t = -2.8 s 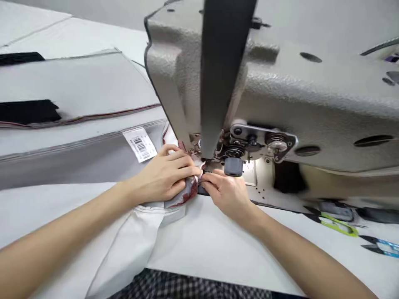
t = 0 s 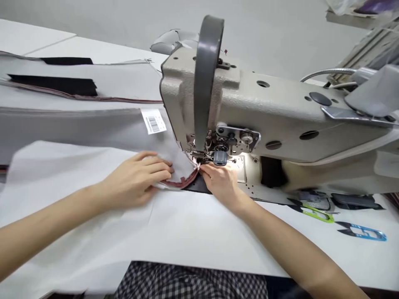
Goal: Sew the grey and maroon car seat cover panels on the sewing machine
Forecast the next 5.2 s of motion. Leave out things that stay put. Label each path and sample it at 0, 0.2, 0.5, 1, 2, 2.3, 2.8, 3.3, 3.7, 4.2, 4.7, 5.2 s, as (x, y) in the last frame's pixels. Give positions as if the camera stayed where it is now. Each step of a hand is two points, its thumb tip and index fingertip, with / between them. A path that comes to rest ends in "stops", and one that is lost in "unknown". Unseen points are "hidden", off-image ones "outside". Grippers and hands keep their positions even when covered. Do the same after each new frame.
grey and maroon car seat cover: (94, 133) (93, 140) (96, 141) (104, 139) (101, 142) (95, 140) (98, 134) (92, 134) (97, 133) stops
left hand: (162, 181)/(173, 180) (193, 184)/(197, 169) (185, 172)/(194, 169) (188, 171)/(189, 174) (199, 167)/(194, 162) (196, 166)/(193, 162) (189, 173)/(196, 169) (184, 174)/(193, 170) (186, 170)/(194, 169) (186, 166)/(193, 165) (185, 163)/(189, 165) (184, 163)/(190, 166)
right hand: (203, 169)/(201, 173) (204, 170)/(203, 176) (203, 173)/(199, 175) (205, 174)/(197, 171) (174, 215)/(185, 182) (144, 215)/(166, 179) (168, 250)/(158, 234) (206, 174)/(196, 170) (206, 177)/(196, 171) (207, 175)/(198, 167) (204, 175)/(197, 169) (202, 178)/(194, 174)

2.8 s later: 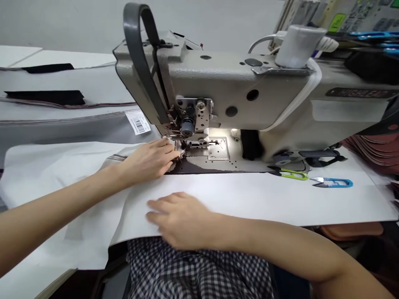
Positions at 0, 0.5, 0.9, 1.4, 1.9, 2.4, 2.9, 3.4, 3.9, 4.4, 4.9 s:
grey and maroon car seat cover: (75, 129) (70, 132) (75, 131) (75, 132) (75, 131) (73, 130) (64, 131) (48, 128) outside outside outside
left hand: (173, 158)/(180, 155) (169, 161)/(178, 156) (170, 156)/(178, 155) (169, 153)/(177, 152) (168, 150)/(173, 152) (168, 150)/(174, 154) (165, 150)/(172, 153) (163, 156)/(160, 151) (56, 203)/(76, 182) outside outside
right hand: (160, 222)/(150, 212) (190, 157)/(180, 156) (189, 160)/(180, 157) (191, 158)/(183, 153) (188, 158)/(182, 155) (186, 161)/(180, 160) (186, 162)/(180, 160) (186, 162)/(181, 162) (145, 194)/(120, 194) (12, 218)/(27, 215) outside

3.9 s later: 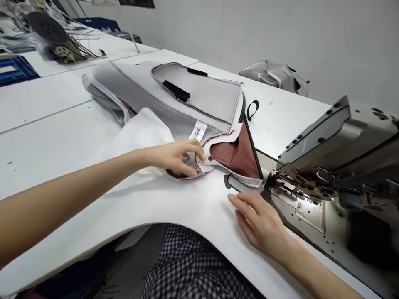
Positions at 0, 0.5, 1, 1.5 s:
grey and maroon car seat cover: (178, 116) (153, 121) (132, 132) (128, 131)
left hand: (195, 173)/(202, 163) (168, 190)/(172, 161) (135, 218)/(177, 157) (136, 186)/(123, 184)
right hand: (244, 208)/(231, 197) (182, 172)/(183, 172) (148, 195)/(146, 189) (150, 192)/(137, 187)

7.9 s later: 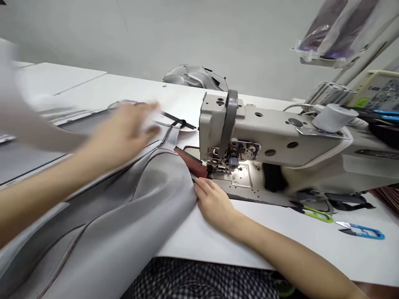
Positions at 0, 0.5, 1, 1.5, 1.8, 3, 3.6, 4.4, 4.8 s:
grey and maroon car seat cover: (106, 195) (112, 158) (127, 157) (129, 159) (130, 167) (126, 183) (134, 182) stops
curved white-backed maroon panel: (25, 116) (147, 140) (158, 144) (162, 148) (167, 148) (171, 154) (178, 156) (180, 157) (182, 156)
left hand: (171, 142)/(172, 126) (176, 163)/(188, 163) (183, 169)/(195, 171) (184, 173)/(197, 174) (193, 172)/(203, 176) (196, 175)/(208, 178) (207, 177)/(207, 180) (209, 173)/(209, 178) (206, 172)/(205, 177)
right hand: (204, 195)/(194, 185) (188, 189)/(184, 176) (191, 189)/(190, 193) (192, 190)/(191, 196) (201, 188)/(199, 196) (207, 192)/(206, 197) (214, 193)/(207, 191) (215, 187)/(208, 188) (216, 184)/(210, 185)

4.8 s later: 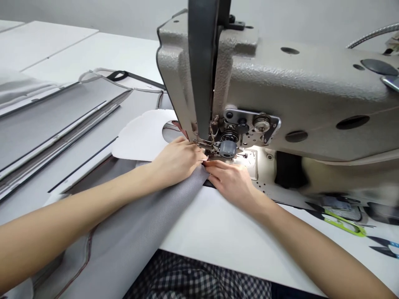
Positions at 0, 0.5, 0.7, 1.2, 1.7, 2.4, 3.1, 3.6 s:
grey and maroon car seat cover: (94, 166) (87, 168) (95, 154) (109, 125) (111, 114) (74, 122) (2, 156) outside
curved white-backed maroon panel: (145, 135) (140, 144) (145, 136) (155, 129) (155, 127) (160, 185) (204, 179) (204, 179)
left hand: (199, 157)/(198, 163) (197, 163)/(201, 167) (194, 161)/(200, 166) (196, 157)/(194, 164) (197, 154)/(198, 162) (176, 137)/(185, 141) (157, 74)/(149, 98) (68, 234)/(82, 232)
right hand: (210, 173)/(203, 173) (208, 175)/(204, 176) (207, 175)/(205, 176) (207, 171)/(204, 172) (205, 175)/(202, 175) (211, 174)/(205, 168) (98, 214)/(44, 185) (23, 111)/(86, 88)

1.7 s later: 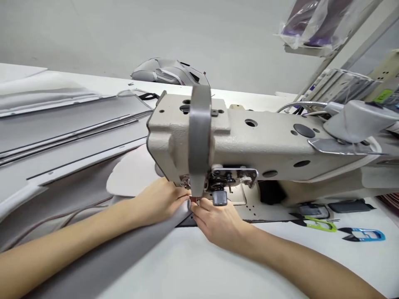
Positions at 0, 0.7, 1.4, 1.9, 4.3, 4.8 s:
grey and maroon car seat cover: (78, 174) (20, 200) outside hidden hidden hidden
curved white-backed maroon panel: (134, 173) (149, 245) (198, 219) stops
left hand: (187, 194)/(188, 201) (162, 183)/(171, 183) (136, 126)/(126, 146) unknown
right hand: (197, 214)/(194, 213) (203, 210)/(196, 204) unknown

